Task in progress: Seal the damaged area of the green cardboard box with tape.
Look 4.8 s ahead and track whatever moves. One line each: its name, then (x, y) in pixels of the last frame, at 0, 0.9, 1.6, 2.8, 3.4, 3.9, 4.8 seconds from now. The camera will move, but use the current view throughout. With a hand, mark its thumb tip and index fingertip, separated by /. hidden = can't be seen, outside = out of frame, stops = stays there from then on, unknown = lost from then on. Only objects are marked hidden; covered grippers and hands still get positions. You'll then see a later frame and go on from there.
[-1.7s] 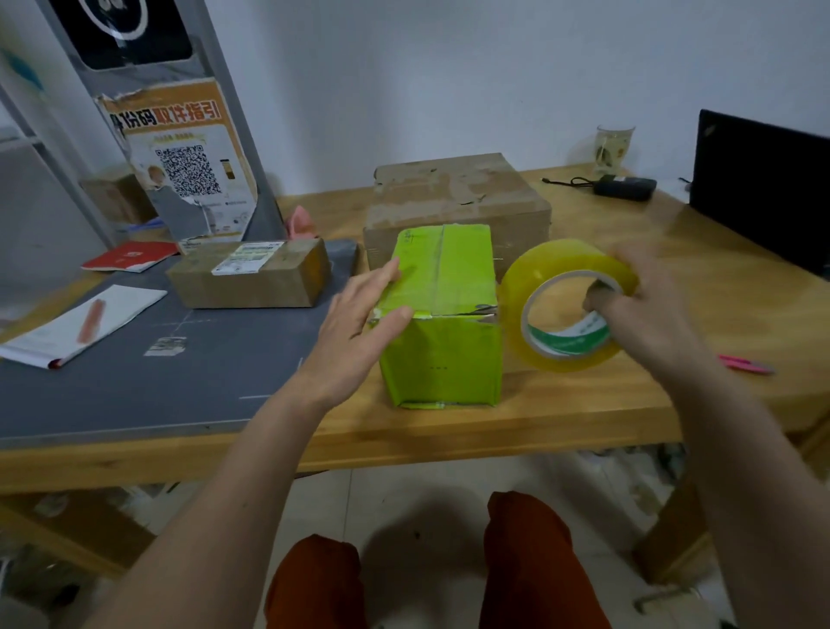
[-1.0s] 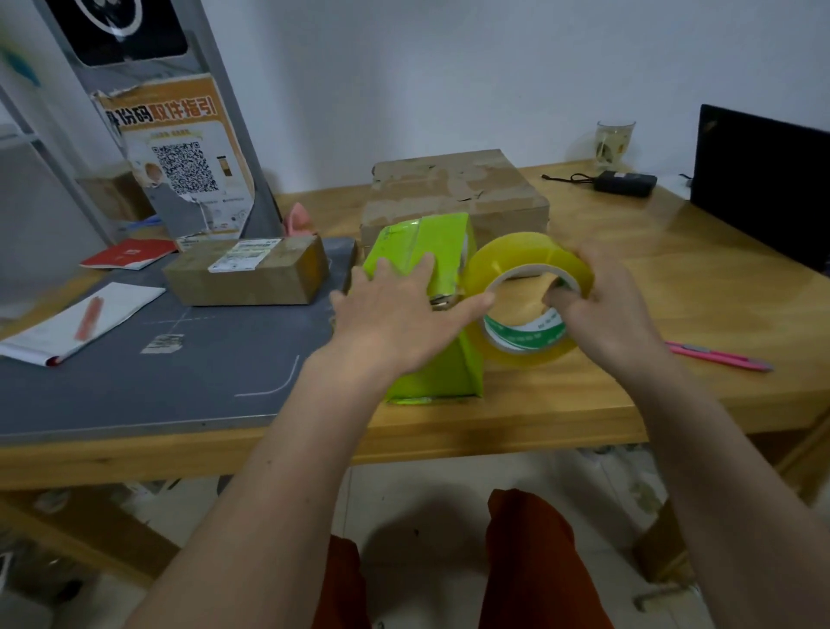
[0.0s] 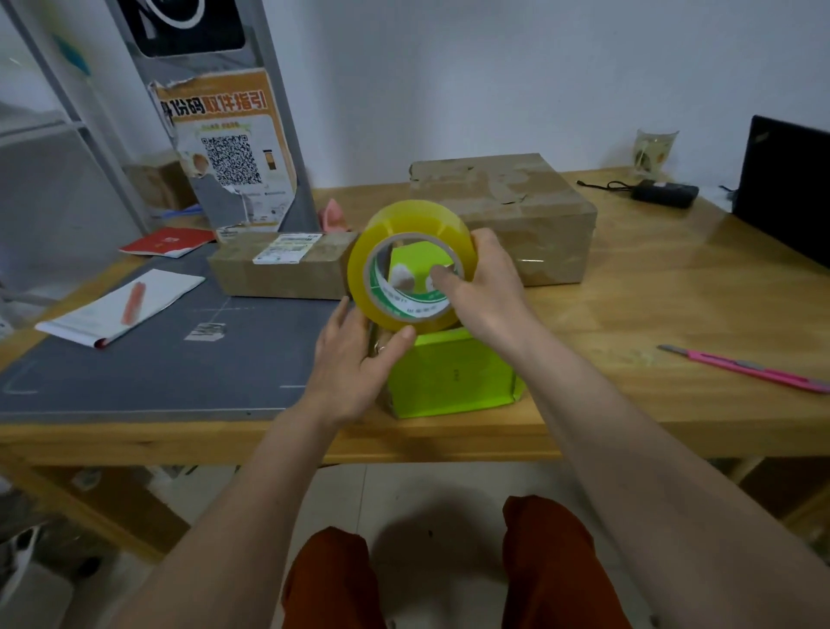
green cardboard box: (451, 344) (467, 324) (472, 307) (486, 343) (477, 314) (483, 313) (489, 344)
yellowish roll of packing tape: (412, 266) (601, 273) (603, 302) (463, 225) (589, 232) (576, 299) (539, 277)
left hand: (415, 325)/(399, 289) (419, 325)/(408, 296) (602, 350)/(542, 276) (511, 317)/(447, 259) (477, 323)/(437, 276) (485, 322)/(430, 280) (575, 387)/(534, 289)
right hand: (431, 262)/(450, 254) (626, 240)/(597, 192) (633, 275)/(596, 230) (497, 245)/(492, 252) (624, 214)/(613, 227) (558, 317)/(554, 315) (529, 273)/(526, 270)

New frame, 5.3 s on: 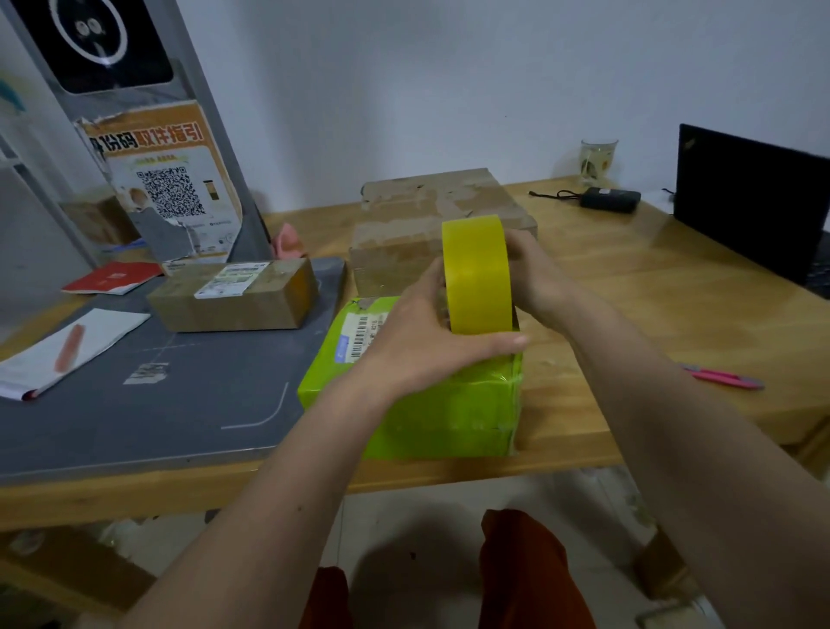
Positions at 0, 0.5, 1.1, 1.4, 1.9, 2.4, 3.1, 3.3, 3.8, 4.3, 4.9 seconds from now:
green cardboard box: (415, 383) (415, 383) (415, 383) (415, 383) (415, 383) (415, 383) (436, 386) (432, 381) (408, 395) (416, 381) (403, 370)
yellowish roll of packing tape: (477, 276) (494, 267) (488, 268) (484, 268) (484, 267) (441, 248) (423, 248) (413, 252) (329, 245) (301, 269) (254, 305)
pink utility knife: (713, 376) (713, 376) (658, 358) (631, 381) (607, 358) (561, 339) (587, 385) stops
left hand: (526, 341)/(481, 278) (519, 290)/(465, 246) (518, 299)/(464, 244) (512, 295)/(461, 245) (512, 301)/(465, 243) (476, 272)/(442, 235) (453, 267)/(422, 241) (445, 270)/(409, 243) (366, 261)/(308, 229) (310, 269)/(301, 256) (253, 309)/(268, 292)
right hand: (460, 267)/(453, 262) (509, 264)/(501, 238) (662, 357)/(657, 364) (598, 377)/(574, 343) (570, 343)/(528, 340) (571, 340)/(551, 320) (461, 383)/(465, 333) (462, 400)/(483, 349) (462, 340)/(457, 349) (550, 309)/(503, 327) (431, 300)/(417, 311)

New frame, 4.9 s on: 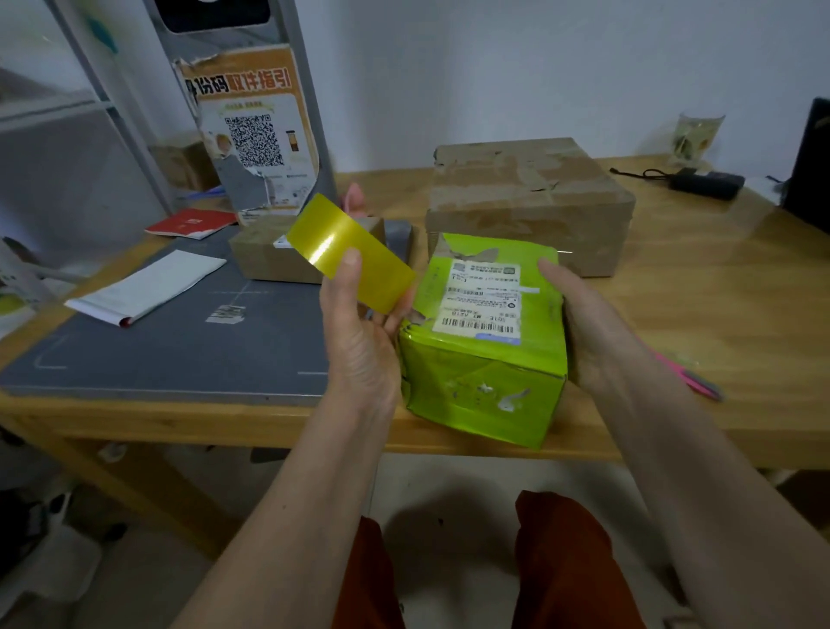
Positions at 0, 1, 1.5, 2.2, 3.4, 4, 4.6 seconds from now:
green cardboard box: (486, 337) (498, 341) (498, 341) (498, 341) (499, 337) (505, 322) (515, 317)
yellowish roll of packing tape: (351, 254) (546, 295) (544, 277) (494, 245) (505, 245) (589, 240) (631, 334)
left hand: (356, 256)/(360, 243) (526, 382)/(504, 291) (488, 353)/(489, 342) (397, 319)/(389, 338) (470, 344)/(439, 315) (506, 306)/(447, 248) (523, 338)/(477, 262)
right hand: (525, 268)/(501, 280) (527, 242)/(523, 220) (557, 251)/(555, 208) (544, 220)/(525, 166) (524, 237)/(539, 215) (611, 219)/(619, 178) (647, 317)/(648, 276)

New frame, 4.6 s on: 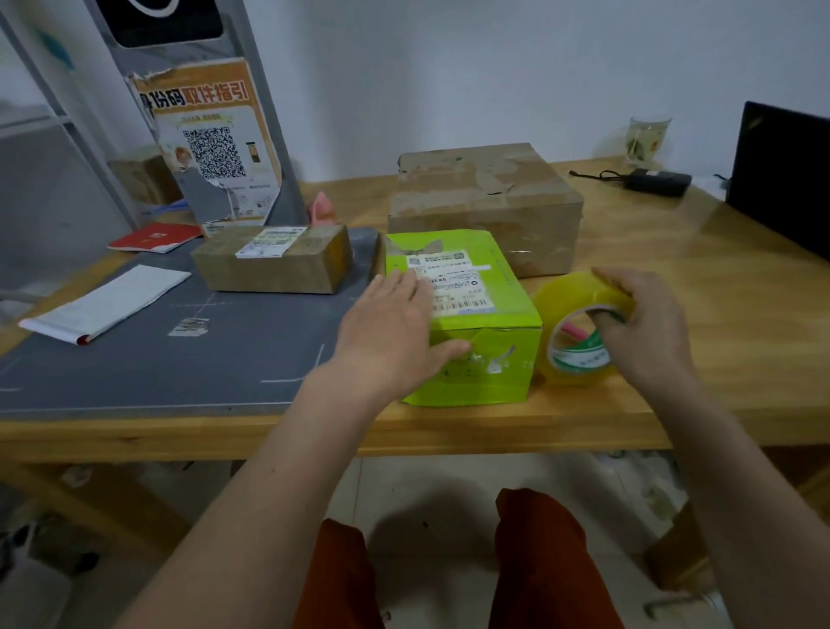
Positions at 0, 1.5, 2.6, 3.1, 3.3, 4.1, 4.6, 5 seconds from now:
green cardboard box: (464, 315) (474, 301) (422, 320) (429, 318) (428, 319) (423, 317) (415, 311) (452, 349)
yellowish roll of packing tape: (581, 327) (546, 213) (525, 222) (548, 257) (546, 269) (539, 288) (521, 254) (423, 270)
left hand: (474, 335)/(431, 264) (397, 350)/(424, 346) (423, 301)/(362, 227) (426, 300)/(393, 236) (424, 299)/(410, 244) (481, 327)/(426, 251) (453, 309)/(392, 253) (459, 331)/(419, 277)
right hand: (594, 310)/(594, 270) (580, 166)/(595, 116) (541, 172)/(556, 179) (561, 229)/(565, 214) (560, 247)/(565, 232) (554, 260)/(558, 256) (489, 284)/(477, 292) (457, 269)/(478, 276)

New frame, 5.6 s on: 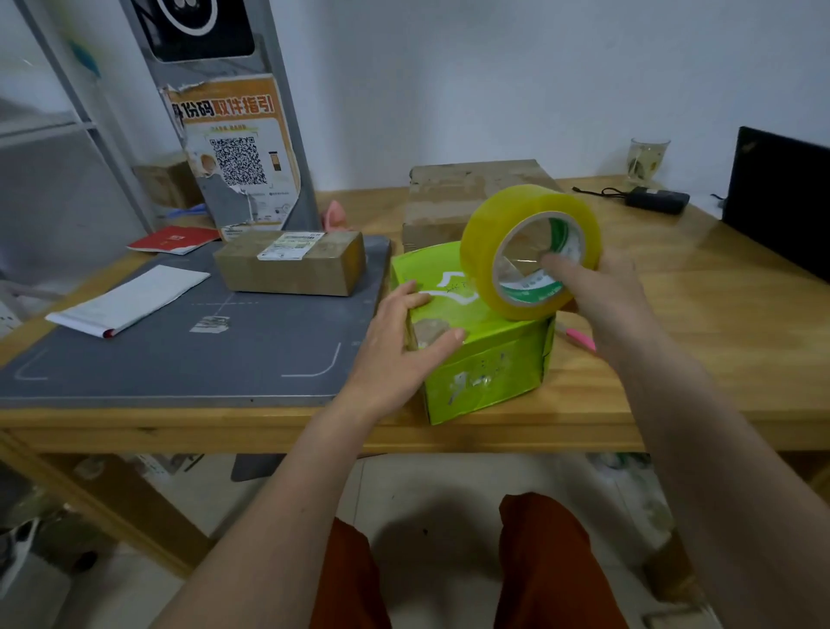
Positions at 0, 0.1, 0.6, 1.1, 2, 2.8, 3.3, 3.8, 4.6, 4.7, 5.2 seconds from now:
green cardboard box: (473, 333) (475, 335) (476, 337) (475, 336) (470, 328) (456, 336) (455, 336) (456, 335) (494, 378) (477, 370) (473, 382)
yellowish roll of packing tape: (530, 252) (527, 254) (512, 256) (520, 256) (583, 315) (564, 303) (568, 312) (573, 303) (536, 246) (530, 242) (491, 244)
left hand: (467, 333)/(436, 296) (491, 335)/(444, 287) (503, 356)/(439, 274) (498, 372)/(434, 277) (504, 341)/(511, 268) (552, 335)/(506, 264) (532, 284)/(476, 254) (534, 271)/(511, 292) (541, 293)/(528, 301) (526, 277)/(524, 285) (511, 243)/(505, 238)
right hand: (536, 260)/(534, 254) (531, 267)/(528, 262) (533, 255)/(526, 257) (534, 258)/(527, 266) (595, 310)/(590, 300) (573, 313)/(588, 305) (573, 321)/(596, 308) (553, 284)/(560, 317) (521, 264)/(521, 261) (508, 268)/(511, 257) (486, 286)/(506, 236)

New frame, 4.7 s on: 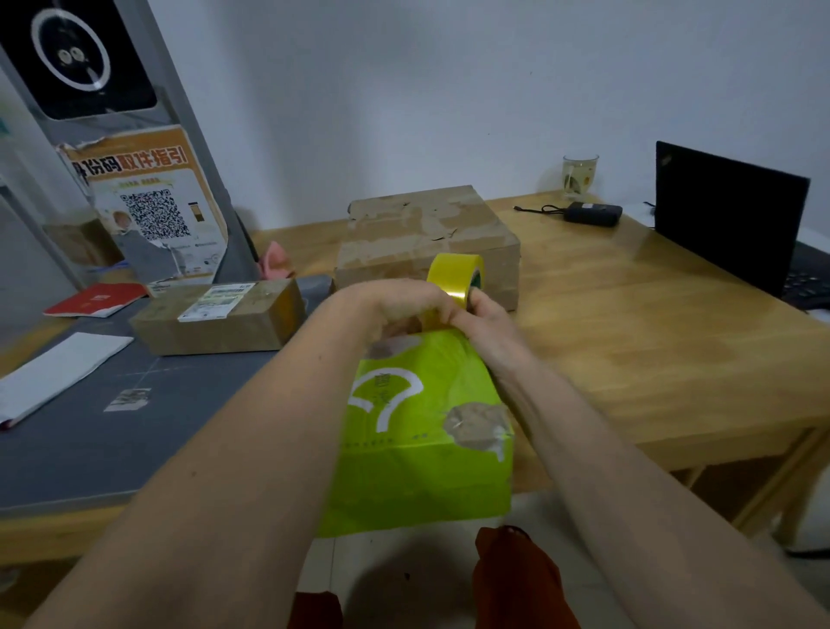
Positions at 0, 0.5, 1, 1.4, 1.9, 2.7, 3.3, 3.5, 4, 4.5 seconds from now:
green cardboard box: (412, 428) (414, 437) (416, 428) (415, 424) (415, 424) (418, 423) (420, 421) (414, 421) (413, 428) (409, 408)
yellowish roll of packing tape: (454, 285) (418, 287) (404, 272) (401, 268) (403, 263) (403, 256) (401, 264) (397, 266) (379, 257) (350, 244)
pink utility knife: (563, 393) (563, 393) (563, 393) (519, 342) (481, 312) (505, 295) (497, 361) hidden hidden hidden
left hand: (451, 324)/(455, 329) (439, 284)/(433, 280) (433, 275)/(413, 265) (426, 258)/(415, 262) (426, 259)/(416, 258) (433, 252)/(423, 255) (426, 248)/(418, 256) (422, 247)/(413, 258) (401, 230)/(395, 248) (375, 227)/(371, 231)
right hand: (437, 312)/(436, 302) (415, 334)/(434, 278) (542, 374)/(557, 371) (523, 349)/(527, 349) (469, 310)/(460, 310) (485, 298)/(460, 300) (459, 298)/(454, 305) (384, 348)/(385, 334) (370, 358)/(397, 332) (384, 327)/(430, 309)

